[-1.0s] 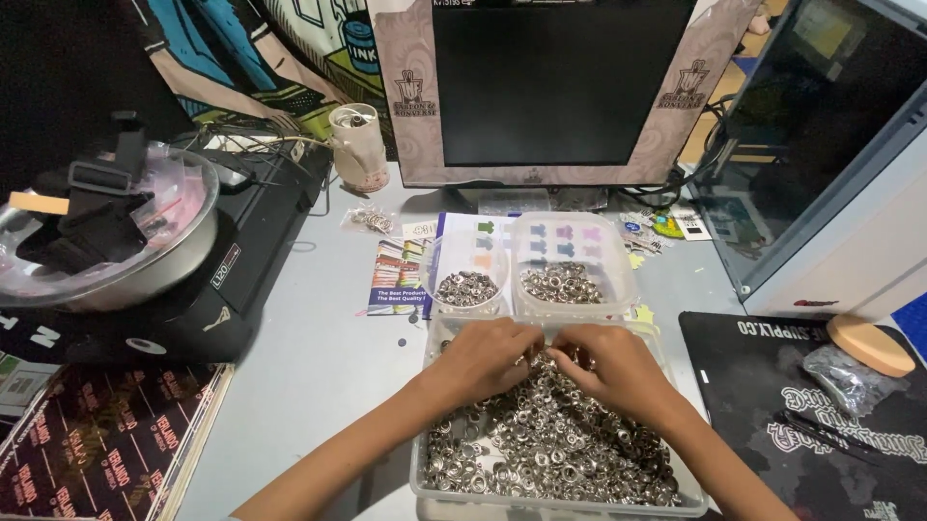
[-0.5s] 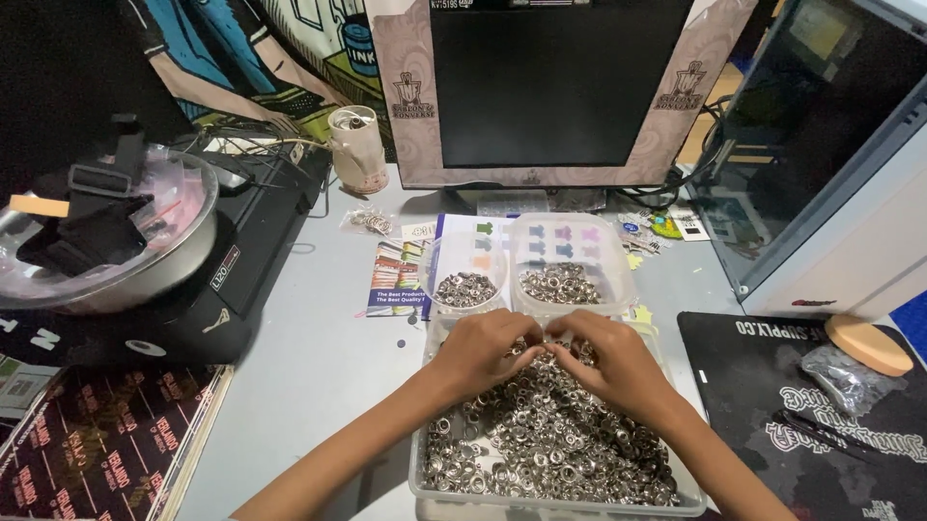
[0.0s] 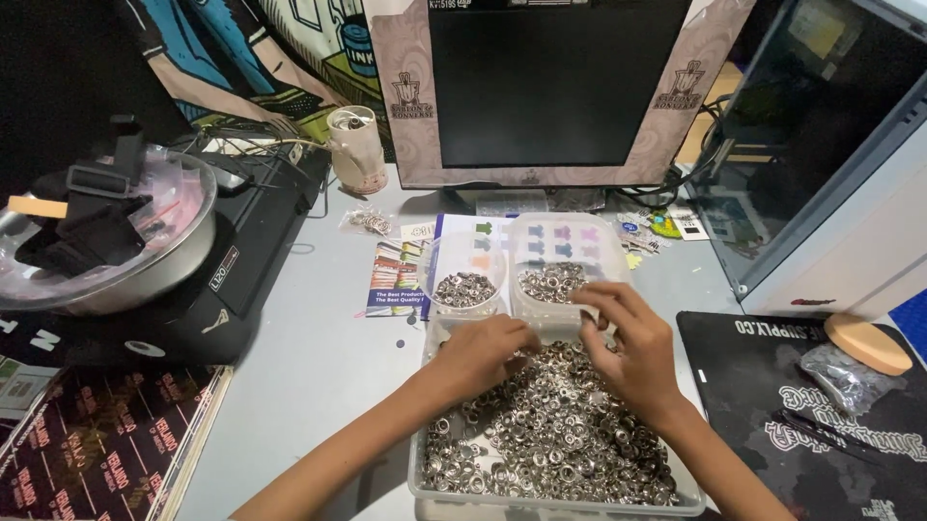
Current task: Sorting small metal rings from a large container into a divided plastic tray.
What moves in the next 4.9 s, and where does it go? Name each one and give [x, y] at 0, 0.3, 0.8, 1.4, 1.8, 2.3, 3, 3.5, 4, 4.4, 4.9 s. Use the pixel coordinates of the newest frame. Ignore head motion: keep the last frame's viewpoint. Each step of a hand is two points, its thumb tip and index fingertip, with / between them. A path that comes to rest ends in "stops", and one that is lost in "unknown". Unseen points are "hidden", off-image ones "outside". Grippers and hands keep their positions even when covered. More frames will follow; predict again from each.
small silver metal ring: hidden hidden hidden [558, 345] [566, 295] hidden hidden hidden hidden hidden hidden
left hand: [526, 360]/[532, 351] [521, 381]/[523, 367] [525, 376]/[533, 363] [517, 376]/[526, 367] [515, 381]/[529, 373] [515, 382]/[529, 380] [481, 280]/[487, 277] [534, 333]/[537, 327] [537, 354]/[542, 339] [534, 346]/[538, 333] [529, 357]/[536, 347]
right hand: [584, 317]/[570, 304] [581, 320]/[574, 300] [569, 387]/[549, 367] [564, 354]/[552, 343] [583, 319]/[566, 287] [561, 348]/[549, 338] [576, 376]/[586, 368] [566, 374]/[555, 360] [563, 373]/[548, 358] [569, 377]/[548, 368] [566, 390]/[537, 374]

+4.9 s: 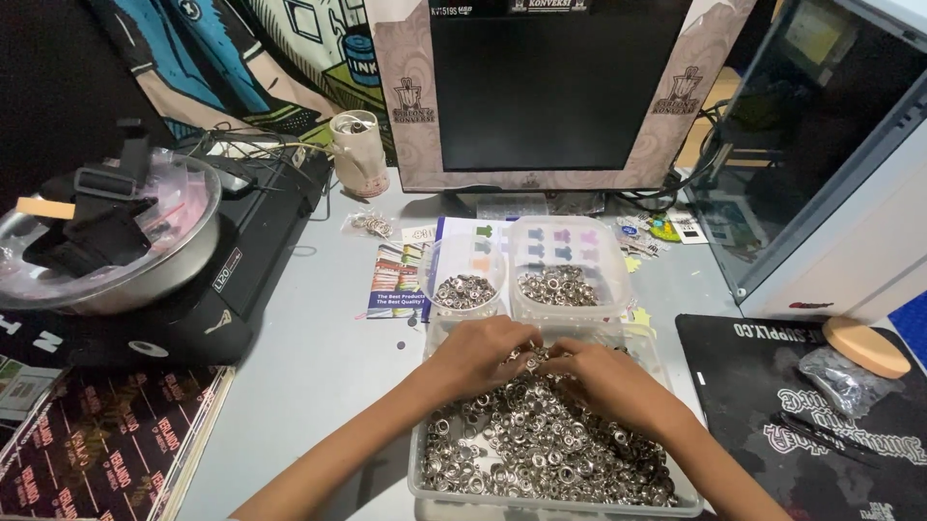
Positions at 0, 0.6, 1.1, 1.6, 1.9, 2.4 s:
small silver metal ring: hidden [546, 352] [544, 348] [542, 344] [489, 285] hidden
left hand: [529, 358]/[536, 349] [530, 362]/[536, 351] [537, 360]/[544, 336] [540, 353]/[542, 340] [486, 289]/[489, 280] [525, 323]/[526, 318]
right hand: [565, 391]/[536, 375] [568, 403]/[556, 391] [553, 354]/[545, 350] [549, 345]/[543, 342] [547, 383]/[536, 370] [549, 388]/[536, 380]

